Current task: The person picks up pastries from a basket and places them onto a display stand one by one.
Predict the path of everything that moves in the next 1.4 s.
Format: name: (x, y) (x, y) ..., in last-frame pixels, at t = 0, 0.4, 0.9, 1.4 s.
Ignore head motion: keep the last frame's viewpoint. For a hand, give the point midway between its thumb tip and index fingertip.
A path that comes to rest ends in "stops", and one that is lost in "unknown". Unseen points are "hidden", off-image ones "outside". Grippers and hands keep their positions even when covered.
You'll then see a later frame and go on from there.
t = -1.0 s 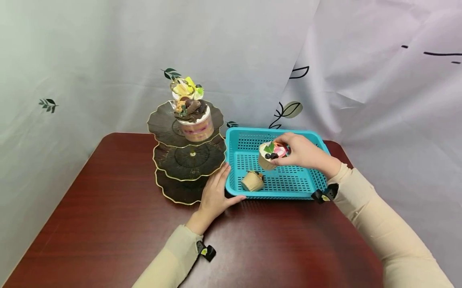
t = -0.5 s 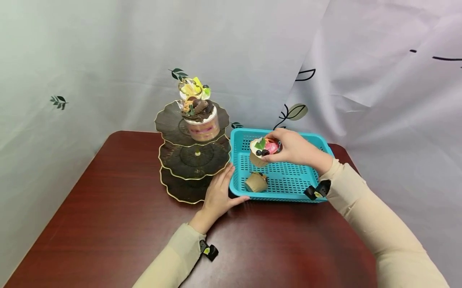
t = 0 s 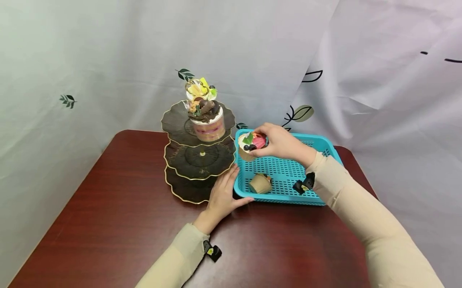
cupcake with pink topping and blueberries: (250, 146) (238, 142) (225, 143) (215, 144)
right hand: (249, 145) (236, 140) (221, 139) (211, 135)

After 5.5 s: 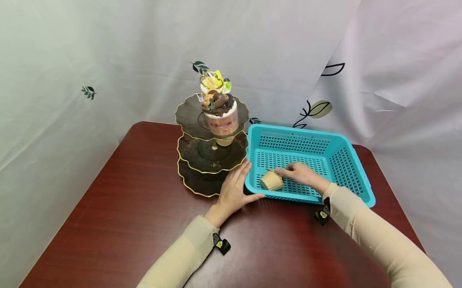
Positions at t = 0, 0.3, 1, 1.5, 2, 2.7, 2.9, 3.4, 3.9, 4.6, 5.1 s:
cupcake with white cream and mixed fruit: (273, 180) (273, 180) (273, 181) (272, 180) (271, 180) (273, 181) (273, 181) (274, 179) (276, 176) (274, 158) (259, 149)
right hand: (278, 174) (278, 179) (275, 181) (273, 179) (269, 183) (269, 181) (268, 182) (269, 179) (271, 177) (270, 157) (255, 147)

